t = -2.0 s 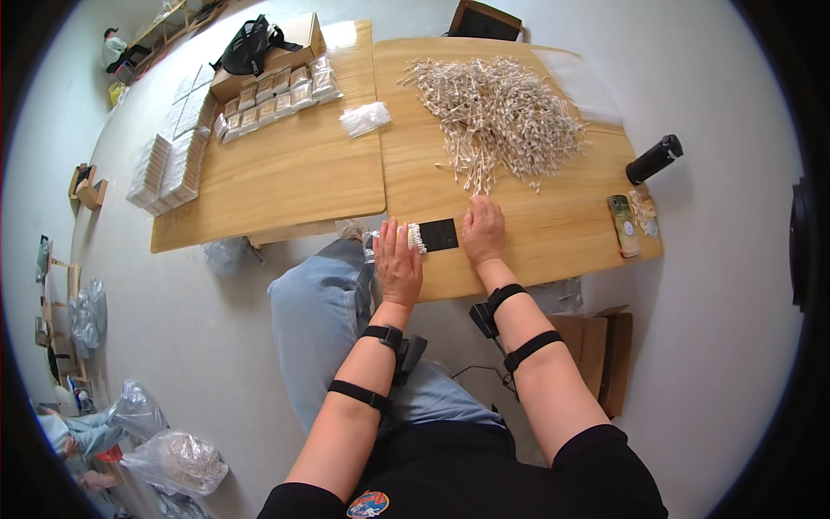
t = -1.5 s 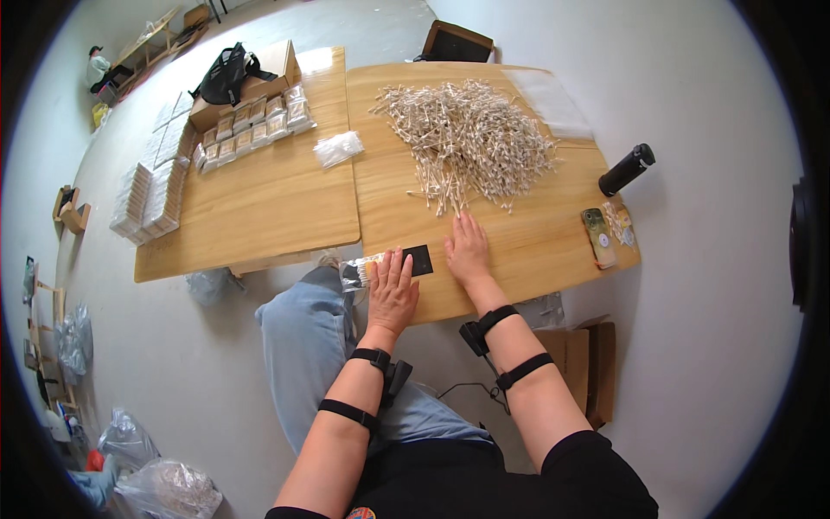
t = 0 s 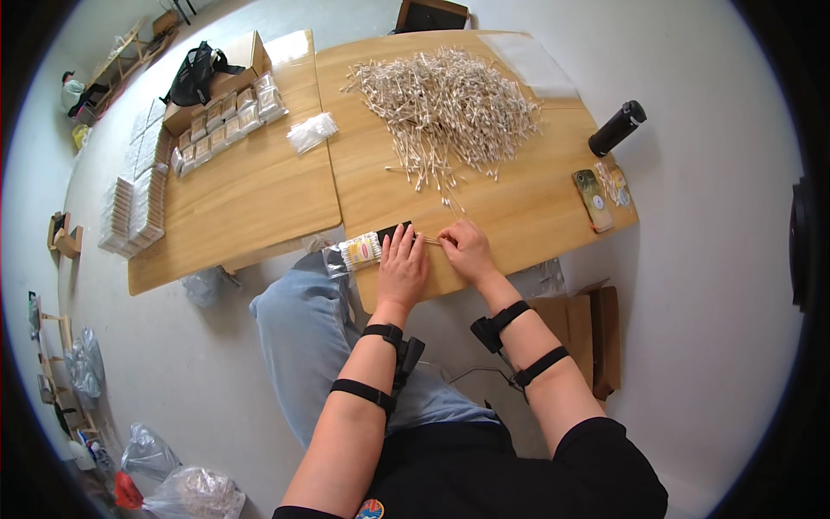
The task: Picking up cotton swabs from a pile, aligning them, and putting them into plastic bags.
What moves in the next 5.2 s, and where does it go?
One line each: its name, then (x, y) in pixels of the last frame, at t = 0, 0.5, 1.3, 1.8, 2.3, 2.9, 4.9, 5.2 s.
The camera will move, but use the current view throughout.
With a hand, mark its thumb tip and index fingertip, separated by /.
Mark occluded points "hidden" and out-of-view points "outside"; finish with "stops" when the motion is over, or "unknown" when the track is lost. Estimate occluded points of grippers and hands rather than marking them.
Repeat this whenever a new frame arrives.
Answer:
small bunch of cotton swabs: (432, 241) (444, 241) (444, 225) (440, 226) (443, 226) (443, 225) (445, 212) (439, 222)
right hand: (443, 241)/(444, 238) (455, 235)/(451, 233) (458, 227)/(456, 224) (457, 229)/(456, 228) (458, 230)/(456, 227) (463, 230)/(459, 221) (449, 223)/(459, 214) (448, 223)/(456, 216)

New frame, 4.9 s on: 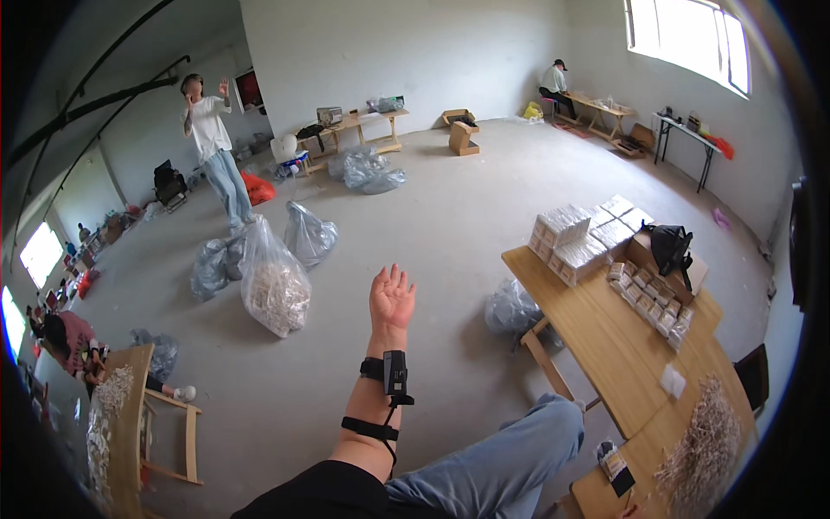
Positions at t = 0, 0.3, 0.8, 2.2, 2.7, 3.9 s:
small bunch of cotton swabs: (629, 500) (629, 499) (623, 498) (609, 507) stops
wooden cotton swab: hidden hidden hidden (642, 504) (621, 503) hidden
left hand: (384, 268)/(388, 267) (425, 282)/(426, 295) (619, 409)/(615, 411) (599, 510)/(621, 495) (600, 509)/(625, 491) (600, 509)/(618, 496)

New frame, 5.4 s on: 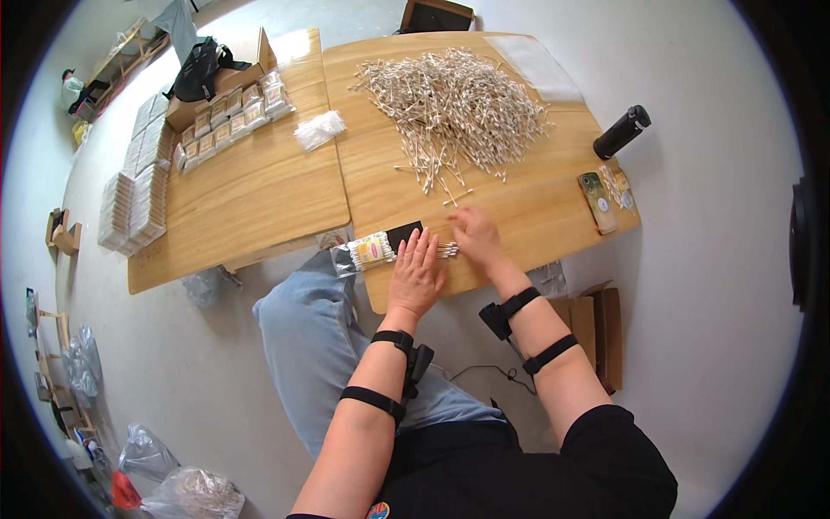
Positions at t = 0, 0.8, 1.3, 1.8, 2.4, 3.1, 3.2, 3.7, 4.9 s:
wooden cotton swab: hidden hidden hidden hidden (460, 204) (461, 205) (461, 205) hidden (441, 222)
right hand: (452, 227)/(451, 216) (455, 230)/(457, 228) (456, 238)/(456, 237) (438, 214)/(439, 208) (469, 210)/(474, 207) (470, 227)/(473, 224) (471, 231)/(474, 228) (454, 215)/(457, 209) (457, 224)/(458, 220)

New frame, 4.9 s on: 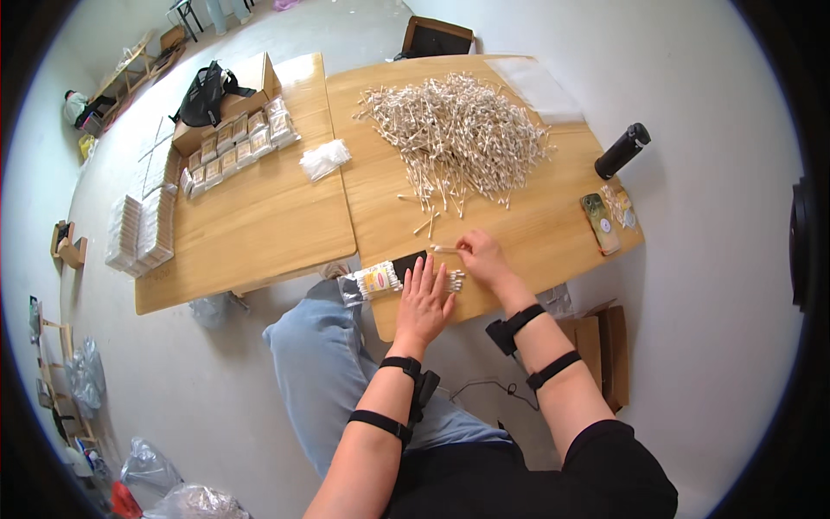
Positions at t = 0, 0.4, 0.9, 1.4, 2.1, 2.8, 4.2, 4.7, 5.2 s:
right hand: (460, 251)/(461, 246) (473, 258)/(474, 256) stops

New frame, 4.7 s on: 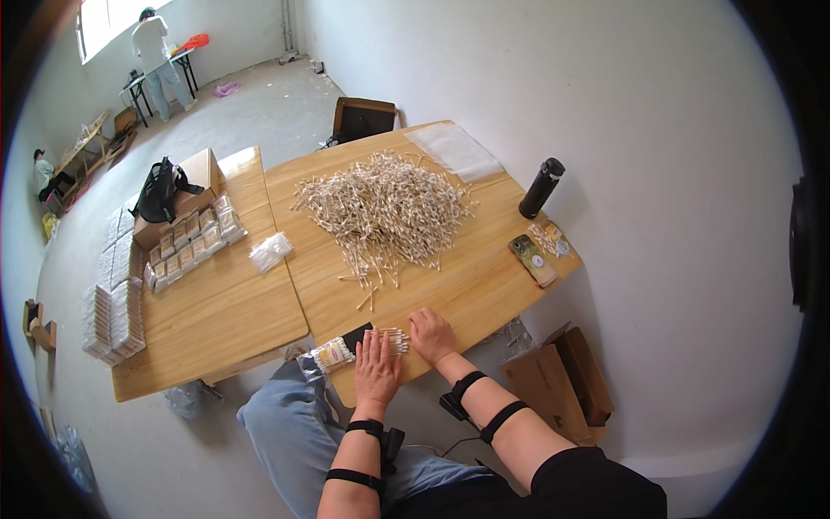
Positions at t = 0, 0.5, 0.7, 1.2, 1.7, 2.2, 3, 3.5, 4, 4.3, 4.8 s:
wooden cotton swab: (366, 300) (366, 300) (366, 300) (370, 308) (378, 320) hidden hidden hidden hidden hidden hidden
right hand: (414, 322)/(414, 319) (415, 320)/(415, 317) (413, 317)/(410, 312) (381, 304)/(379, 301) (390, 316)/(388, 315) (394, 282)/(403, 276) (396, 317)/(398, 315) (413, 317)/(414, 315) stops

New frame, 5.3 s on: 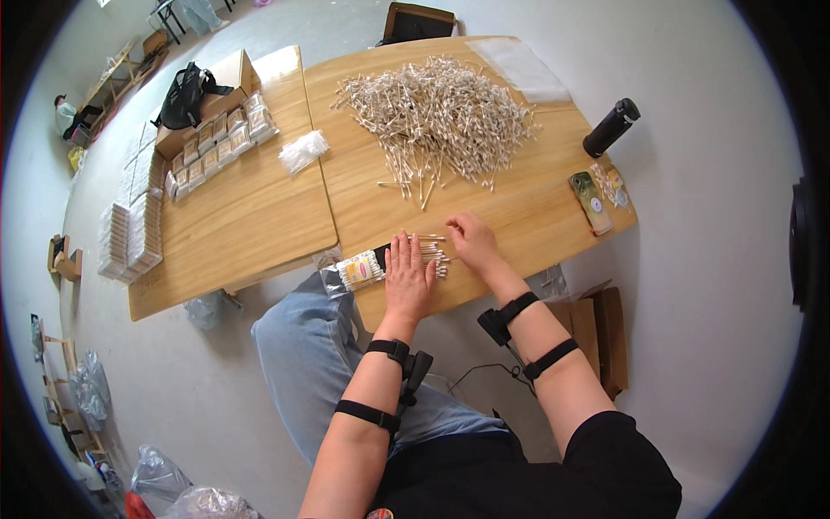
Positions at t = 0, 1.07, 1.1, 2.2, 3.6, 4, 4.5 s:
left hand: (434, 261)/(414, 235) (428, 275)/(414, 230) (429, 273)/(414, 229) (410, 241)/(404, 220) (431, 255)/(419, 229) unknown
right hand: (449, 232)/(447, 229) (462, 259)/(471, 232) (462, 258)/(470, 232) (436, 223)/(429, 210) (457, 258)/(452, 261) stops

